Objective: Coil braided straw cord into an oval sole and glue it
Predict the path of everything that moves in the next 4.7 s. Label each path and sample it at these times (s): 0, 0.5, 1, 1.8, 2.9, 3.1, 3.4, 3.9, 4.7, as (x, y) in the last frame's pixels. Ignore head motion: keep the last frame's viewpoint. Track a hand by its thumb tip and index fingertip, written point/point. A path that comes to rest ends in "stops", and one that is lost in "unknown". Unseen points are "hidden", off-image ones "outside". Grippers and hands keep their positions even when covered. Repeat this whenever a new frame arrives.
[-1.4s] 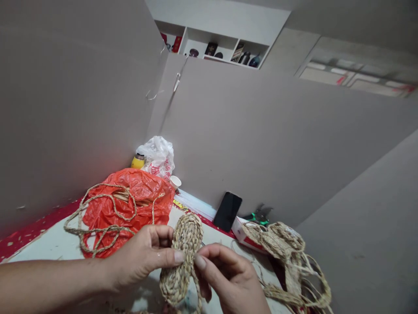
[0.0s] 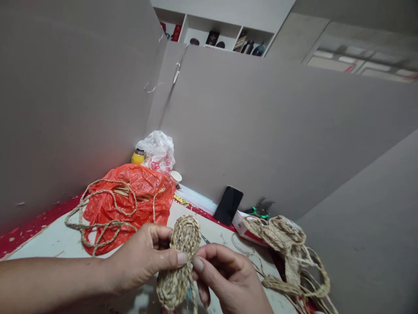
coiled braided straw sole with trailing cord: (179, 261) (177, 259) (177, 254) (178, 254) (177, 253) (177, 253) (174, 234) (174, 232) (174, 230)
left hand: (191, 259)/(198, 256) (189, 255)/(193, 256) (188, 249)/(195, 252) (190, 256)/(193, 254) (190, 264)/(194, 249) (190, 265)/(194, 249) (183, 239)/(188, 224) (182, 234)/(186, 219) (182, 232)/(185, 219)
right hand: (193, 255)/(195, 265) (188, 253)/(190, 263) (192, 249)/(193, 256) (189, 259)/(192, 267) (184, 266)/(190, 270) (185, 263)/(190, 269) (201, 243)/(201, 255) unknown

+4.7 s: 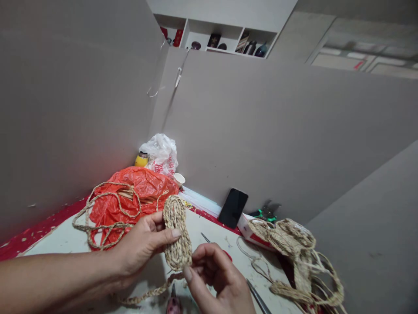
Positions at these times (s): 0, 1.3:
coiled braided straw sole with trailing cord: (177, 232) (172, 265)
left hand: (185, 234)/(188, 221) (175, 265)/(185, 241)
right hand: (185, 261)/(192, 264) (195, 267)/(194, 266)

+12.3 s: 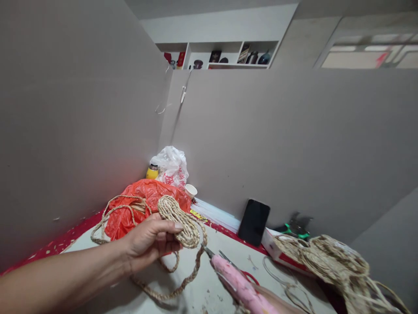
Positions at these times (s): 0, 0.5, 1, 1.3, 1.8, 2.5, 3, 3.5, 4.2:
coiled braided straw sole with trailing cord: (179, 222) (165, 201) (171, 224) (177, 243) (178, 242) (189, 261) (203, 252) (234, 207) (257, 223)
left hand: (186, 227)/(182, 227) (174, 209)/(171, 205) (177, 248)/(186, 235) (177, 280)/(194, 274) (179, 269)/(185, 260) (193, 280)/(198, 277) (209, 268)/(210, 259) (252, 222)/(240, 199) (280, 240)/(272, 215)

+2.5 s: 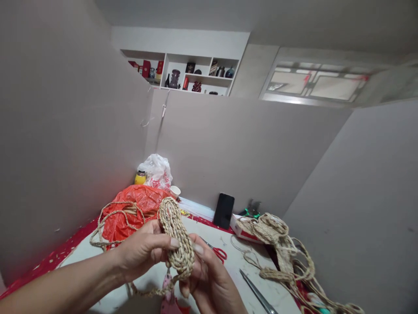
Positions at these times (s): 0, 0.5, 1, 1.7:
coiled braided straw sole with trailing cord: (176, 237) (184, 229) (197, 200) (207, 206)
left hand: (179, 245)/(182, 244) (187, 235)/(188, 232) (204, 206)/(201, 196) (215, 212)/(215, 202)
right hand: (191, 242)/(185, 241) (203, 235)/(201, 245) (243, 211)/(243, 211) (234, 228)/(239, 234)

